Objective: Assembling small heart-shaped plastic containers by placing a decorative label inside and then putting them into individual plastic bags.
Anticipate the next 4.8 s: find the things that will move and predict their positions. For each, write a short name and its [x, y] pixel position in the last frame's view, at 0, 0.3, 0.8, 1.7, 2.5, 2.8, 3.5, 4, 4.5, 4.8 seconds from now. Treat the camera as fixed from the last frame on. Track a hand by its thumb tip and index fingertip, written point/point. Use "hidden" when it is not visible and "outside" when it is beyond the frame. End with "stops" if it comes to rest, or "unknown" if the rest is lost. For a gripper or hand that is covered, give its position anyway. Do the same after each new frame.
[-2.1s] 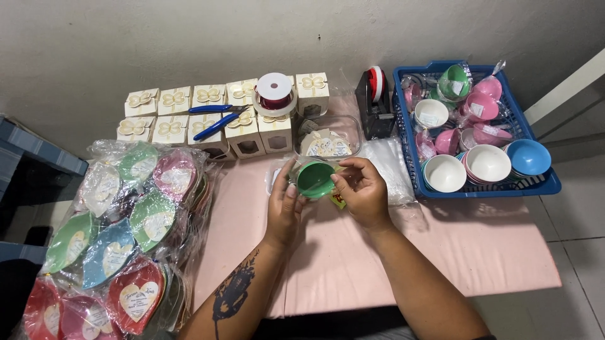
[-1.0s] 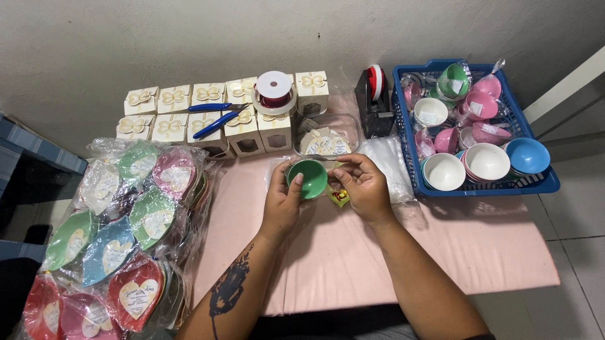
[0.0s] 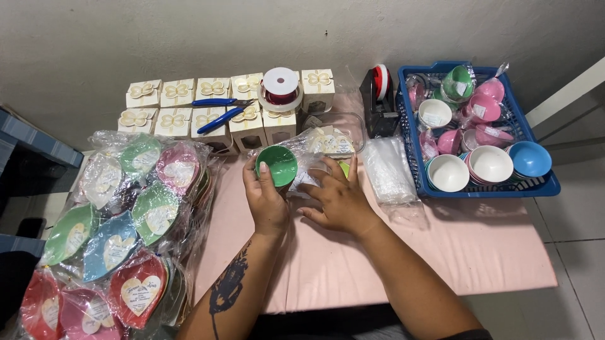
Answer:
small green plastic bowl: [277, 166] [277, 167] [278, 167] [281, 168] [282, 169] [289, 171] [305, 176] stops
clear plastic bag: [301, 152] [301, 153] [302, 154] [304, 155] [306, 159] [316, 164] [325, 169] stops
small white printed label: hidden hidden hidden hidden [337, 171] [351, 166] [333, 170] [336, 172] [328, 175] [327, 175]
left hand: [258, 167]/[258, 157] [258, 168]/[258, 158] [260, 168]/[260, 158] [265, 167]/[266, 156] [262, 166]/[264, 155] [271, 164]/[274, 154] [322, 184]/[301, 155] [328, 187]/[302, 154] [330, 189]/[305, 157] [331, 189]/[307, 158]
right hand: [300, 212]/[302, 190] [304, 207]/[306, 188] [306, 209]/[302, 180] [313, 204]/[309, 197] [338, 175]/[334, 159] [355, 160]/[360, 145] [343, 169]/[348, 154] [346, 166]/[348, 152] [338, 172]/[341, 156] [337, 173]/[339, 157]

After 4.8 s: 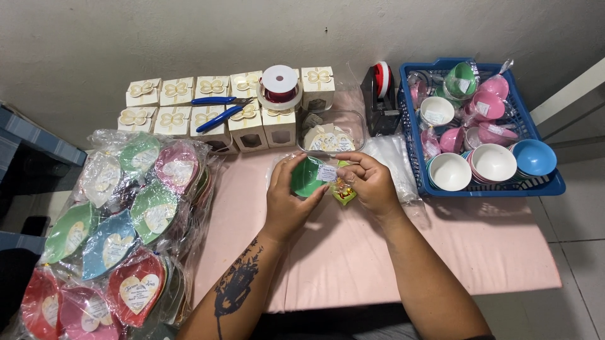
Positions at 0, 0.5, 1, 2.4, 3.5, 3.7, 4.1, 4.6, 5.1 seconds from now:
small green plastic bowl: [307, 177] [308, 177] [308, 178] [317, 174] [288, 166] [295, 169] [300, 170] [314, 180] [322, 178]
clear plastic bag: [323, 170] [323, 170] [322, 172] [329, 170] [315, 166] [320, 167] [324, 171] [332, 180] [331, 179]
left hand: [330, 188]/[306, 156] [328, 187]/[305, 155] [329, 187]/[305, 156] [334, 196]/[309, 156] [296, 173]/[284, 155] [311, 178]/[297, 160] [309, 178]/[301, 163] [304, 174]/[314, 167] [320, 189]/[290, 151]
right hand: [337, 172]/[339, 156] [336, 176]/[338, 152] [333, 177]/[339, 149] [353, 161]/[352, 146] [316, 197]/[310, 184] [319, 194]/[319, 189] [321, 198]/[320, 196] [319, 196]/[342, 156] [322, 191]/[329, 162]

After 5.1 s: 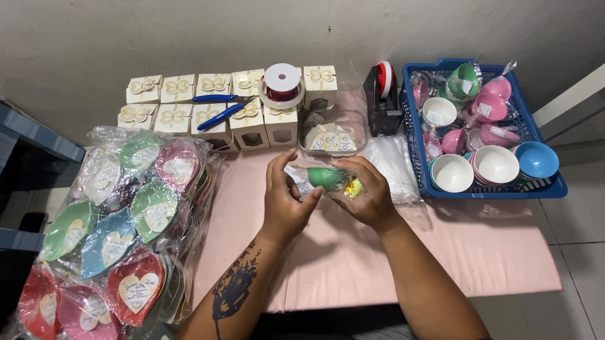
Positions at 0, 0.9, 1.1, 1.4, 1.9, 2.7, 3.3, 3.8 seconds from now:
small green plastic bowl: [324, 178] [323, 181] [320, 182] [321, 182] [320, 187] [320, 193] [320, 192] [324, 189]
clear plastic bag: [333, 178] [328, 178] [327, 176] [325, 179] stops
left hand: [322, 188]/[292, 150] [328, 189]/[319, 167] [324, 186]/[318, 174] [328, 188]/[321, 172] [326, 189]/[323, 177] [327, 192]/[326, 184] [324, 188]/[321, 181] [317, 182]/[314, 177]
right hand: [324, 190]/[331, 162] [345, 168]/[339, 166] [338, 180]/[336, 166] [330, 185]/[334, 168] [332, 183]/[332, 176] stops

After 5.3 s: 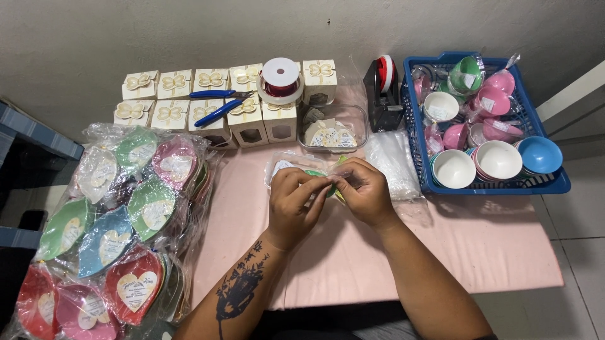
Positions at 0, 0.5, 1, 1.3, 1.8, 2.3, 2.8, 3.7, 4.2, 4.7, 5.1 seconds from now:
small green plastic bowl: [320, 179] [321, 187] [321, 190] [319, 190] [317, 191] [322, 192] [325, 193] [321, 185] [321, 173] [315, 182] [315, 185]
left hand: [329, 183]/[331, 178] [314, 179]/[321, 165] [329, 192]/[326, 180] [329, 191]/[322, 180] [331, 192]/[324, 183] [334, 197]/[322, 183] [332, 197]/[334, 187] [319, 183]/[321, 186] [326, 185]/[325, 183] [320, 182]/[317, 181] [323, 185]/[317, 186]
right hand: [330, 178]/[331, 179] [333, 179]/[334, 183] [333, 181]/[334, 183] [332, 181]/[330, 182] [328, 186]/[329, 177] [337, 173]/[334, 179] [336, 177]/[333, 178] [338, 179]/[346, 152] [335, 178]/[340, 176] [328, 178]/[332, 174] [328, 179]/[331, 181]

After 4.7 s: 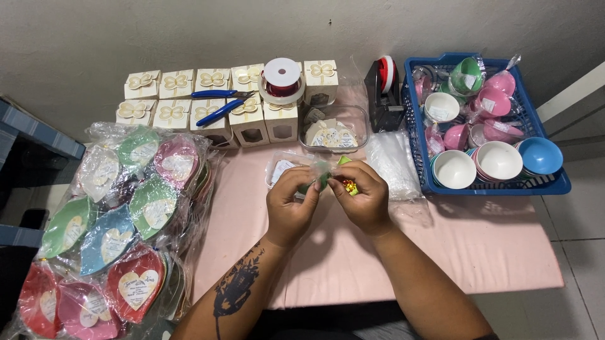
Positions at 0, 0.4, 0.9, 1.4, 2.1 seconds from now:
small green plastic bowl: [316, 181] [315, 184] [314, 186] [319, 191] [319, 203]
clear plastic bag: [321, 173] [321, 176] [319, 180] [326, 179] [334, 195]
left hand: [320, 182]/[317, 180] [323, 185]/[318, 186] [317, 182]/[314, 186] [323, 187]/[319, 190] [330, 204]/[323, 204]
right hand: [328, 178]/[333, 173] [328, 178]/[331, 180] [331, 179]/[326, 177] [333, 185]/[340, 179] [333, 204]/[326, 189]

